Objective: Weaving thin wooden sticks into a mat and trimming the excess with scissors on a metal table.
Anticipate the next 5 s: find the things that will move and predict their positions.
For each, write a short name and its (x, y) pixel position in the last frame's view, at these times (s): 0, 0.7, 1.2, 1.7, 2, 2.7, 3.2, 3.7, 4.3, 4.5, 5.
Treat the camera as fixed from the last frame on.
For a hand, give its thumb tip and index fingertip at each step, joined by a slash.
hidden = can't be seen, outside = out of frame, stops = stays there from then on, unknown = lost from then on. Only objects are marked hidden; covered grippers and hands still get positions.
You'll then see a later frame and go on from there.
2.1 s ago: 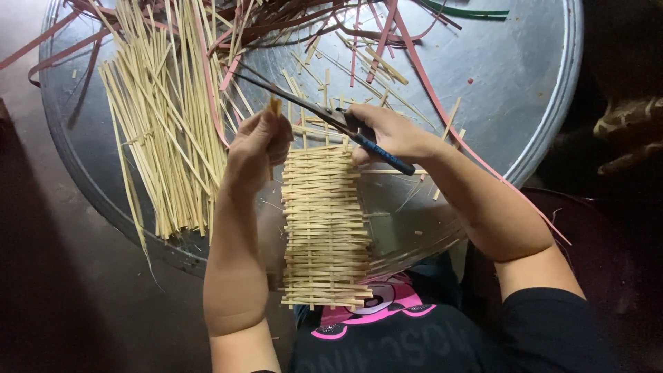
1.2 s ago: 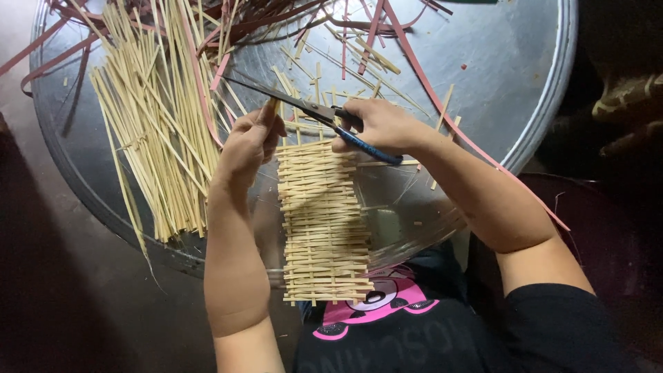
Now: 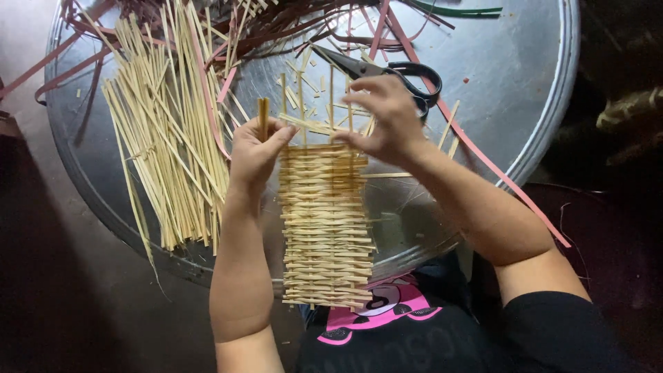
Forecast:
woven stick mat: (325, 225) (302, 177) (280, 149) (320, 142) (321, 157) (332, 206) (332, 206) (332, 199) (333, 200) (341, 210) (346, 216)
small bundle of short sticks: (263, 120) (186, 123) (156, 130) (211, 140) (215, 138) (306, 147) (315, 138) (373, 111) (367, 100) (362, 104) (353, 104)
left hand: (294, 128)/(287, 136) (208, 107)/(211, 112) (164, 108)/(174, 111) (188, 116)/(200, 111) (203, 113)/(210, 107) (294, 118)/(317, 116) (309, 124)/(332, 114) (303, 134)/(284, 121) (283, 125)/(274, 118) (284, 122)/(274, 118) (291, 125)/(282, 120)
right hand: (329, 139)/(341, 100) (377, 67)/(383, 52) (330, 149)/(320, 117) (343, 123)/(338, 104) (343, 143)/(339, 116) (369, 179)/(358, 171) (328, 165)/(322, 158) (375, 132)/(382, 124) (378, 117)/(376, 114) (376, 123)/(373, 116) (363, 120)/(357, 113)

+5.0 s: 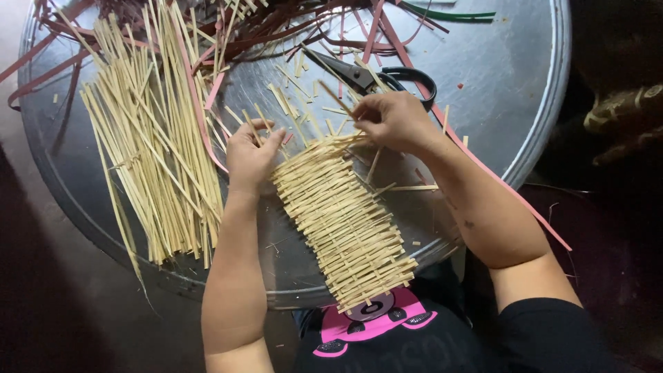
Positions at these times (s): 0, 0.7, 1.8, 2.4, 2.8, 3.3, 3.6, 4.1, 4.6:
woven stick mat: (342, 224) (338, 224) (354, 241) (354, 241) (362, 236) (347, 227) (346, 247) (344, 247) (341, 244)
small bundle of short sticks: (348, 110) (359, 95) hidden hidden hidden hidden hidden hidden hidden
left hand: (284, 132)/(275, 126) (271, 129)/(264, 132) (294, 131)/(305, 137) (298, 128)/(301, 131) (294, 131)/(303, 124) (309, 136)/(295, 107) (338, 149)/(321, 144) (327, 149)/(322, 155) (314, 151)/(318, 151)
right hand: (358, 126)/(352, 119) (368, 105)/(360, 97) (355, 104)/(346, 101) (372, 88)/(358, 83) (343, 108)/(339, 112) (354, 97)/(344, 98) (329, 119)/(327, 133) (366, 100)/(346, 96) (364, 87)/(354, 75)

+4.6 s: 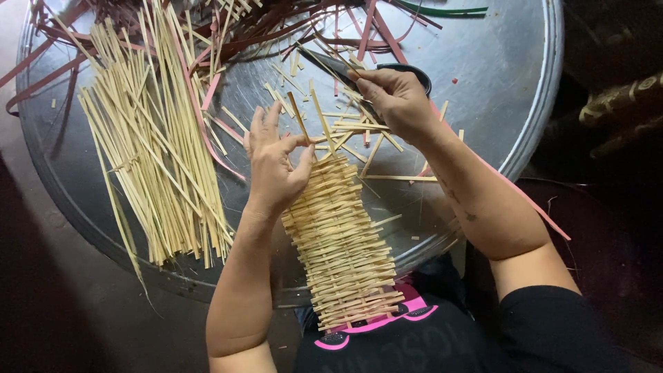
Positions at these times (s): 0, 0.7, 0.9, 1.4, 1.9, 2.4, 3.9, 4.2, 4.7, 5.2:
short thin wooden stick: (346, 64) (313, 108) (301, 120) (299, 132) (300, 138) (298, 137) (302, 155) (302, 168) (307, 176) (309, 179)
left hand: (311, 150)/(314, 150) (315, 151)/(315, 149) (317, 149)/(317, 148) (296, 146)/(300, 143) (234, 124)/(238, 106) (247, 128)/(255, 121) (252, 125)/(261, 127) (258, 126)/(279, 128) stops
right hand: (358, 84)/(348, 73) (351, 108)/(347, 103) (338, 122)/(335, 119) (334, 133)/(334, 132) (337, 137)/(340, 137) (332, 137)/(334, 139) (339, 147)/(333, 144) (336, 154)/(332, 154) (342, 160)/(339, 161) (328, 163)/(338, 175)

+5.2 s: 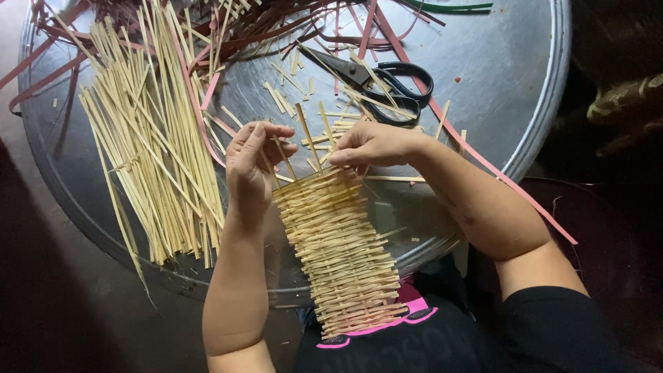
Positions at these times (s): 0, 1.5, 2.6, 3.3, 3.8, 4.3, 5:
woven stick mat: (340, 252) (340, 256) (358, 250) stops
left hand: (257, 125)/(276, 131) (276, 129)/(286, 121) (337, 198)/(313, 171) (334, 211)/(317, 185) unknown
right hand: (328, 164)/(338, 176) (341, 171)/(336, 178) (329, 156)/(326, 155) (340, 144)/(326, 140) (379, 102)/(381, 83) (393, 100)/(386, 82) (379, 115)/(380, 80)

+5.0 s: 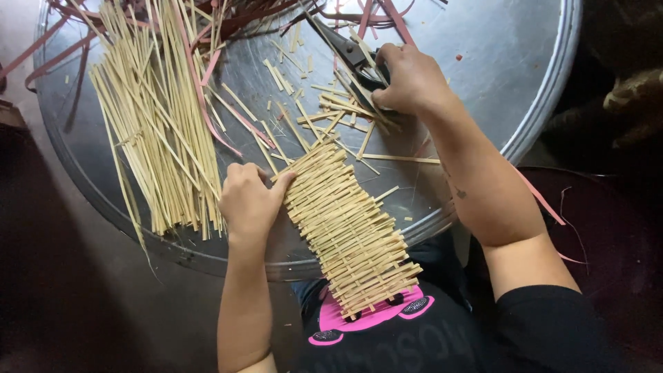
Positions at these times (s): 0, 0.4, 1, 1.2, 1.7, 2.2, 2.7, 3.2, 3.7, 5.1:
black-handled scissors: (356, 57) (352, 56) (362, 24) (353, 39) (359, 29) (367, 33) (335, 79) (311, 96) (329, 76) (384, 40)
woven stick mat: (350, 228) (343, 224) (335, 218) (323, 200) (328, 203) (336, 208) (261, 150) (283, 145) (267, 142) (318, 194)
left hand: (295, 172)/(266, 182) (293, 161)/(272, 167) (273, 132)/(272, 149) (257, 112)/(256, 127) (272, 110)/(274, 116) (301, 143)/(296, 127) (179, 111)/(162, 99) (207, 111)/(195, 100) (193, 106)/(179, 96) (275, 129)/(271, 115)
right hand: (376, 95)/(378, 60) (386, 94)/(386, 58) (363, 66)/(373, 43) (349, 81)/(349, 59) (373, 66)/(344, 64) (367, 52)/(349, 78) (339, 121)/(339, 105) (331, 137)/(330, 126) (342, 123)/(338, 108) (409, 66)/(420, 66)

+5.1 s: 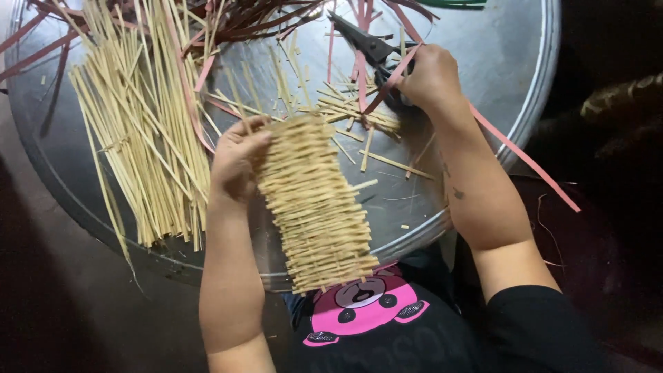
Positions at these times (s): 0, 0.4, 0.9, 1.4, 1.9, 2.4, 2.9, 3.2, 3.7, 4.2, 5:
woven stick mat: (315, 203) (323, 213) (320, 215) (297, 205) (317, 226) (314, 232) (317, 237) (319, 237) (310, 233) stops
short thin wooden stick: hidden hidden hidden hidden hidden hidden (314, 119) (300, 120) (298, 97) (296, 91) (289, 81)
left hand: (271, 137)/(268, 123) (286, 144)/(278, 133) (287, 140)/(279, 126) (252, 133)/(239, 116) (291, 148)/(278, 125) (273, 135)/(251, 114) (281, 134)/(266, 124) (304, 134)/(287, 141) (286, 127)/(277, 129) (285, 133)/(277, 126) (288, 138)/(280, 129)
right hand: (402, 78)/(412, 78) (385, 65)/(378, 55) (331, 127)/(327, 126) (362, 118)/(362, 108) (357, 112)/(363, 115) (361, 117)/(370, 117) (334, 111)/(329, 110) (321, 118)/(309, 116) (330, 104)/(320, 99) (329, 102)/(324, 102) (326, 108)/(324, 107)

